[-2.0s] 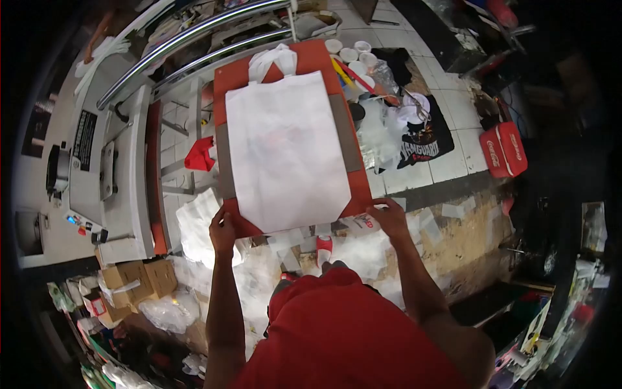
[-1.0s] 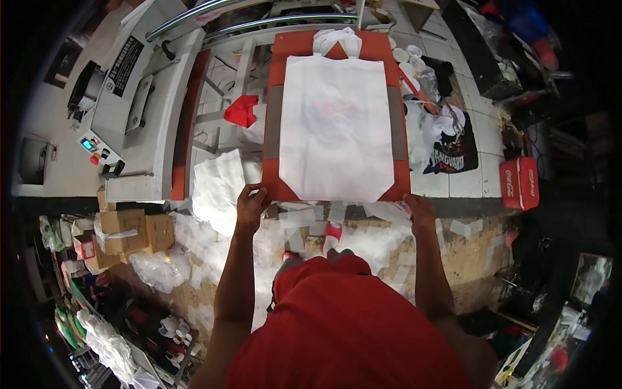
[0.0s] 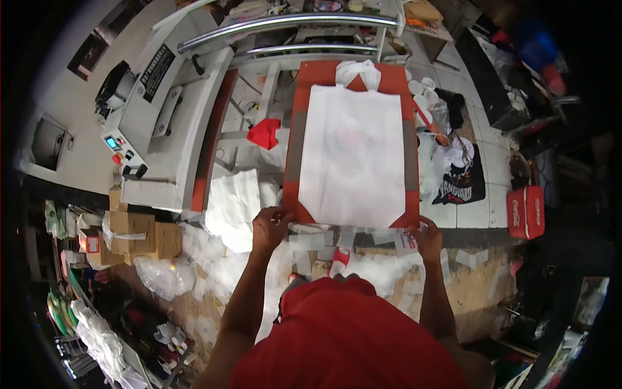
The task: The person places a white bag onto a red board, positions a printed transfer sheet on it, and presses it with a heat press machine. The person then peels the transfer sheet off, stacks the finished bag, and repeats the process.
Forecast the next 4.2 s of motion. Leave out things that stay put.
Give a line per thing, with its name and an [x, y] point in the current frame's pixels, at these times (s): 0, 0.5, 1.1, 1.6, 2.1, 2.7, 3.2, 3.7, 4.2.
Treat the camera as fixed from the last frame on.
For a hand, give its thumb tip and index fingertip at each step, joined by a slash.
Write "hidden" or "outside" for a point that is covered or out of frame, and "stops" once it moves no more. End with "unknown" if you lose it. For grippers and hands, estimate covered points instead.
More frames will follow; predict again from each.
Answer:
translucent printed transfer film: [406, 240] [407, 235] [409, 238] [405, 236] [401, 234] [421, 234] [462, 203] [429, 212] [424, 225]
left hand: [289, 215]/[280, 206] [286, 203]/[281, 203] [284, 200]/[280, 203] [282, 201]/[279, 205] [283, 195]/[281, 196] [283, 198]/[281, 200] [284, 205]/[279, 195] [282, 203]/[282, 199] [289, 188]/[283, 190]
right hand: [410, 225]/[420, 213] [416, 217]/[420, 214] [417, 212]/[416, 214] [416, 214]/[419, 220] [427, 199]/[425, 199] [426, 215]/[434, 221] [458, 222]/[459, 219] [410, 223]/[419, 214] [426, 202]/[427, 204]

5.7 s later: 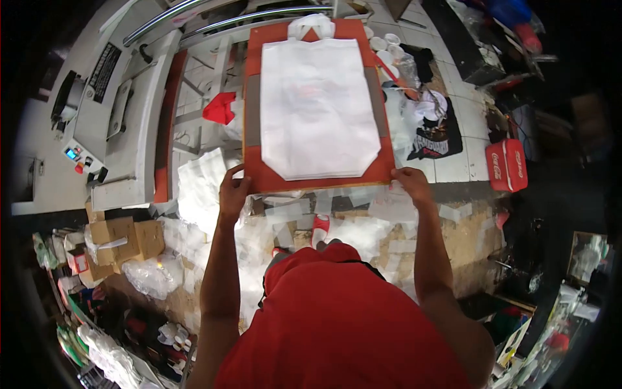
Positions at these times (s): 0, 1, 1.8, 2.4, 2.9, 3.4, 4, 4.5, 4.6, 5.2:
translucent printed transfer film: [391, 199] [389, 199] [386, 197] [395, 196] [422, 145] [403, 159] [403, 148] [400, 156] [400, 157] [400, 164]
left hand: [249, 175]/[244, 164] [244, 175]/[240, 163] [245, 178]/[241, 167] [246, 179]/[239, 172] [250, 181]/[239, 169] [264, 192]/[244, 172] [268, 195]/[242, 171] [264, 192]/[244, 169] [265, 194]/[247, 171] [258, 189]/[245, 178]
right hand: [392, 169]/[393, 176] [389, 172]/[391, 177] [386, 178]/[390, 181] [392, 163]/[392, 169] [426, 170]/[427, 166] [381, 186]/[394, 175] [380, 184]/[392, 169] [389, 169]/[394, 170] [390, 169]/[395, 172] [390, 173]/[394, 179]

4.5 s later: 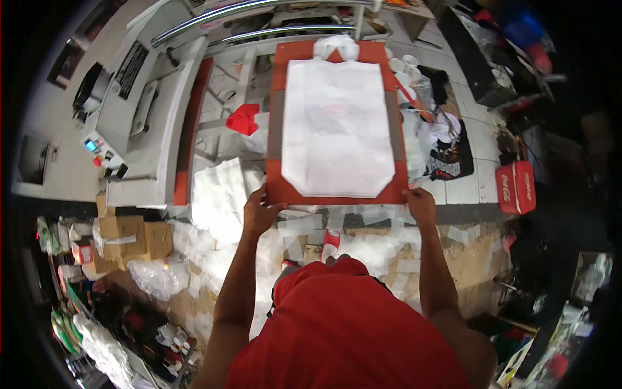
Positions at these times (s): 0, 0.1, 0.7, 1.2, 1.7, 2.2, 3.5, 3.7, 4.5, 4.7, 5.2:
white tote bag: [337, 124] [337, 124] [337, 124] [337, 101] [334, 121] stops
translucent printed transfer film: [416, 177] [416, 178] [416, 185] [415, 192] [403, 210] [431, 233] hidden hidden hidden hidden hidden
left hand: [285, 204]/[267, 181] [285, 206]/[269, 182] [280, 201]/[267, 189] [254, 174]/[257, 178] [267, 192]/[270, 197] [273, 227]/[271, 226] [281, 190]/[278, 187] [263, 190]/[264, 186] [273, 190]/[264, 190] [269, 186]/[262, 188] [268, 189]/[263, 189]
right hand: [405, 189]/[409, 190] [406, 189]/[410, 192] [405, 193]/[409, 199] [424, 175]/[425, 178] [407, 192]/[413, 196] [445, 237]/[443, 236] [413, 260]/[418, 256] [429, 202]/[431, 201] [405, 187]/[410, 186] stops

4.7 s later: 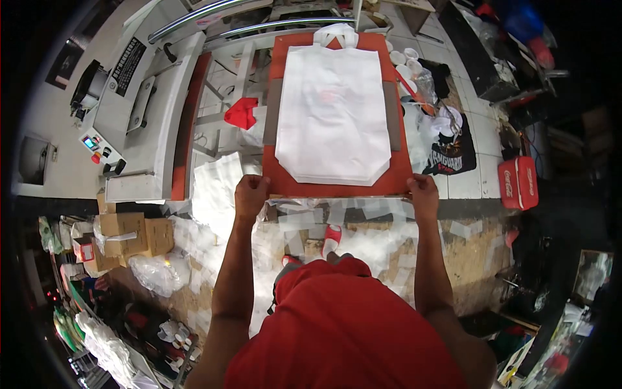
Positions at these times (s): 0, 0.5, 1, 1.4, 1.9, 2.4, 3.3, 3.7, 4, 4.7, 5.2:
left hand: [266, 179]/[260, 181] [266, 183]/[261, 182] [269, 187]/[264, 184] [268, 187]/[264, 178] [268, 189]/[263, 181] [272, 198]/[265, 184] [267, 159]/[261, 164] [268, 160]/[263, 165] [266, 160]/[261, 163] [269, 148]/[264, 139] [270, 150]/[265, 142]
right hand: [409, 177]/[412, 174] [408, 180]/[411, 178] [409, 183]/[409, 185] [404, 185]/[404, 189] [406, 185]/[410, 183] [400, 197]/[407, 182] [406, 160]/[409, 154] [407, 161]/[409, 155] [406, 161]/[409, 155] [398, 151]/[404, 141] [397, 152]/[404, 140]

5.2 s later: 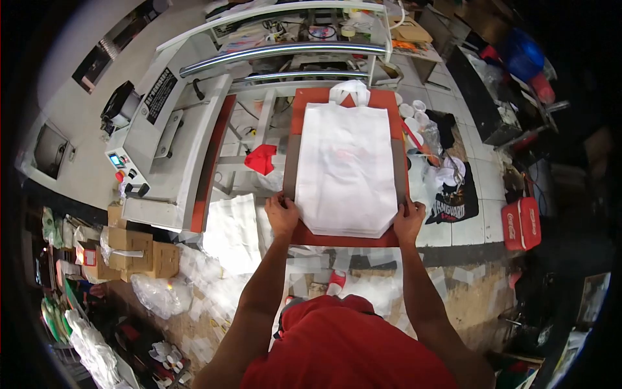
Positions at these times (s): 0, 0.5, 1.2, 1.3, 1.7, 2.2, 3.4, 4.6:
translucent printed transfer film: hidden hidden hidden hidden hidden hidden [345, 292] [397, 281]
left hand: [287, 198]/[282, 191] [304, 198]/[293, 199] [303, 203]/[294, 199] [303, 204]/[294, 199] [302, 204]/[294, 199] [247, 278]/[243, 277] [304, 285]/[306, 282] [285, 226]/[281, 221]
right hand: [401, 205]/[408, 194] [393, 197]/[400, 199] [391, 204]/[400, 197] [392, 204]/[400, 197] [391, 205]/[400, 197] [368, 249]/[373, 243] [362, 287]/[360, 285] [413, 277]/[413, 273]

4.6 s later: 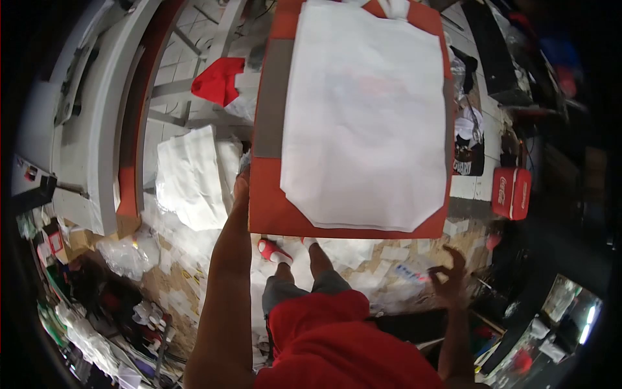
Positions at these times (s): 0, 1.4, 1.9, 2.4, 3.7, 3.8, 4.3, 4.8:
DepED logo transfer sheet: [245, 163] [375, 100] [374, 102] [368, 100] [378, 96] [371, 100] stops
sliding heat press head: [73, 97] [73, 97] [73, 97] [73, 97] [73, 97] [73, 97] [66, 99] [127, 64]
left hand: [256, 173]/[250, 165] [323, 128]/[322, 99] [316, 141]/[323, 110] [309, 138]/[315, 98] [223, 257]/[202, 232] [222, 290]/[204, 273] [271, 352]/[268, 348] [223, 330]/[223, 326]
right hand: [432, 273]/[433, 268] [422, 149]/[430, 127] [427, 155]/[436, 132] [425, 154]/[433, 130] [331, 151]/[331, 129] [175, 173]/[158, 161] [51, 205]/[45, 187] [76, 223]/[91, 194]

